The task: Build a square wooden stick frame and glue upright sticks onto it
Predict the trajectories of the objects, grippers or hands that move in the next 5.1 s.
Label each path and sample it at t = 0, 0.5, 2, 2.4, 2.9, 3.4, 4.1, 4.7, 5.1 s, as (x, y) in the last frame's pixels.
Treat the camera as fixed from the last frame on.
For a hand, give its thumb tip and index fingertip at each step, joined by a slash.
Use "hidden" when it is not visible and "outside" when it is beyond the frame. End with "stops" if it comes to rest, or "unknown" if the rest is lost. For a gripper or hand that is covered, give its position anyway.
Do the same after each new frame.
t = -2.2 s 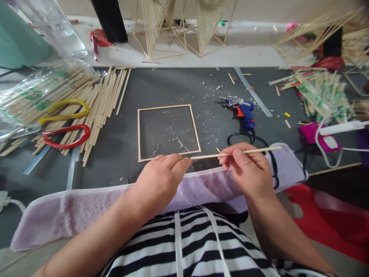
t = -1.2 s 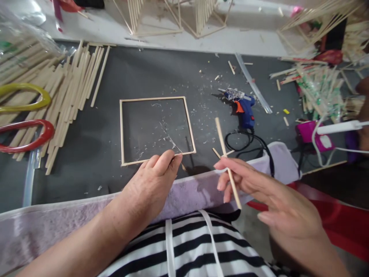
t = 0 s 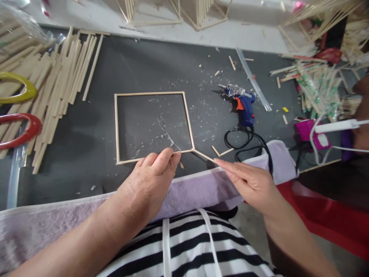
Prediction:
square wooden stick frame: (153, 126) (153, 127) (146, 128) (146, 126) (147, 126) (147, 126) (154, 127) stops
long wooden stick: (219, 163) (223, 159) (151, 160) (154, 158) (151, 158) (152, 158) (146, 172) (144, 211) (148, 183)
left hand: (161, 174)/(179, 155) (162, 175)/(180, 157) (182, 184)/(180, 162) (180, 183)/(180, 161) (179, 183)/(179, 166) (173, 202)/(173, 201) (99, 166)/(127, 152) (91, 168)/(121, 147) (119, 183)/(126, 175)
right hand: (228, 173)/(215, 160) (234, 171)/(221, 158) (169, 154)/(144, 161) (159, 151)/(150, 154) (162, 155)/(149, 163) (162, 157)/(148, 163) (165, 181)/(142, 177) (154, 215)/(142, 207) (166, 190)/(156, 183)

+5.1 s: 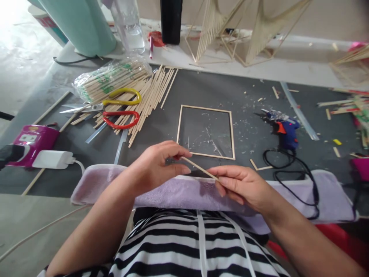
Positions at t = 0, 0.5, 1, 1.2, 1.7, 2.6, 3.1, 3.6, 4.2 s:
square wooden stick frame: (206, 132) (206, 132) (206, 132) (206, 132) (206, 132) (207, 130) (206, 130) (204, 131) (199, 129)
long wooden stick: (202, 169) (205, 180) (207, 182) (211, 178) (204, 153) (199, 160) (202, 146) (243, 109) (235, 95)
left hand: (185, 162)/(188, 159) (182, 168)/(185, 177) (185, 176)/(175, 192) (190, 171)/(180, 191) (153, 131)/(156, 128) (173, 148)/(175, 151) (175, 148)/(176, 152) (178, 145)/(179, 144) (180, 102)/(180, 100)
right hand: (215, 178)/(202, 174) (221, 187)/(205, 183) (239, 185)/(219, 183) (236, 172)/(223, 171) (211, 150)/(204, 150) (214, 157)/(205, 157) (217, 143)/(209, 143) (241, 119)/(233, 118) (232, 110)/(228, 108)

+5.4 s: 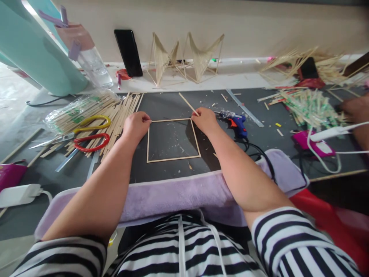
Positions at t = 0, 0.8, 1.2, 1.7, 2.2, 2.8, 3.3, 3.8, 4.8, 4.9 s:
square wooden stick frame: (172, 139) (172, 139) (172, 140) (173, 137) (170, 132) (170, 129) stops
long wooden stick: (190, 105) (188, 123) (186, 123) (187, 121) (190, 113) (192, 116) (187, 133) (186, 133) (187, 119) (188, 118)
left hand: (148, 121)/(149, 120) (149, 127)/(145, 131) (150, 133)/(146, 136) (148, 133)/(147, 135) (146, 127)/(145, 130) (144, 140)/(143, 141) (146, 152)/(144, 152) (143, 152)/(143, 152) (145, 137)/(144, 141) unknown
right hand: (194, 116)/(192, 117) (193, 133)/(199, 137) (192, 134)/(199, 135) (193, 132)/(200, 135) (192, 126)/(196, 131) (198, 128)/(198, 129) (198, 142)/(196, 143) (196, 143)/(196, 143) (193, 132)/(196, 137) (193, 131)/(198, 136)

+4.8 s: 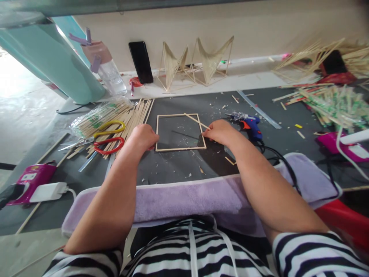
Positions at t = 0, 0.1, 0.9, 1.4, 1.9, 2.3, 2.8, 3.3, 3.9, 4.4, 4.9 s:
square wooden stick frame: (179, 132) (180, 131) (184, 125) (189, 125) (196, 130) (196, 129) (194, 131) (194, 134) (185, 122) (151, 118) (141, 119)
long wooden stick: (198, 122) (198, 121) (203, 119) (192, 130) (178, 143) (178, 142) (173, 150) (168, 154) (162, 148) (119, 133) hidden
right hand: (204, 135)/(207, 140) (204, 134)/(208, 139) (204, 129)/(211, 136) (189, 134)/(186, 133) (183, 143)/(177, 146) (184, 141)/(177, 143) (185, 147)/(174, 148) (178, 149)/(174, 152) (171, 147)/(167, 147) (133, 133)/(134, 135) (145, 127)/(144, 126)

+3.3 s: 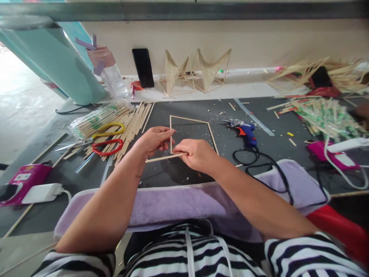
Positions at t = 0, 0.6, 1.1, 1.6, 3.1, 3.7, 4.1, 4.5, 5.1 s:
square wooden stick frame: (192, 138) (183, 126) (150, 121) (140, 122) stops
long wooden stick: (166, 157) (160, 151) (119, 134) hidden (163, 132) (165, 132) stops
blue hot glue gun: (245, 132) (245, 132) (245, 132) (245, 132) (260, 135) (266, 144) stops
translucent glue stick: (256, 120) (256, 120) (256, 120) (256, 120) (256, 120) (256, 120) (252, 99) hidden hidden
short wooden stick offcut: (232, 106) (232, 106) (232, 106) (232, 106) (232, 106) (232, 106) (232, 106) (232, 106) (219, 115)
left hand: (174, 131)/(176, 134) (165, 127)/(166, 128) (130, 120)/(131, 120) unknown
right hand: (177, 153)/(172, 155) (170, 150)/(166, 150) (132, 135)/(133, 137) (145, 130)/(144, 129) (265, 144)/(264, 141) (262, 127)/(261, 126) (265, 119)/(265, 118) (247, 105)/(244, 101) (222, 120)/(218, 117)

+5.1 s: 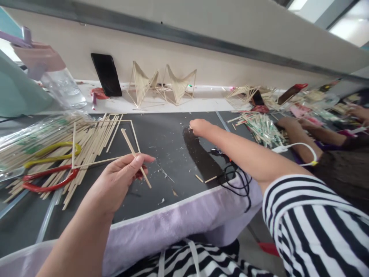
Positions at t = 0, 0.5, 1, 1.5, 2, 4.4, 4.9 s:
long wooden stick: (137, 158) (127, 158) (133, 156) (134, 162) (138, 164) (141, 170) (148, 173)
short wooden stick offcut: (199, 178) (199, 178) (197, 173) (178, 209) hidden hidden (183, 207)
left hand: (147, 156)/(150, 160) (137, 150)/(143, 156) (141, 151)/(146, 157) (144, 153)/(148, 159) (146, 155)/(150, 157) (147, 161)/(140, 143) (152, 163)/(152, 151)
right hand: (193, 133)/(191, 129) (193, 220)/(191, 223) (201, 176)/(199, 177) (187, 211)/(186, 215) (190, 213)/(185, 218) unknown

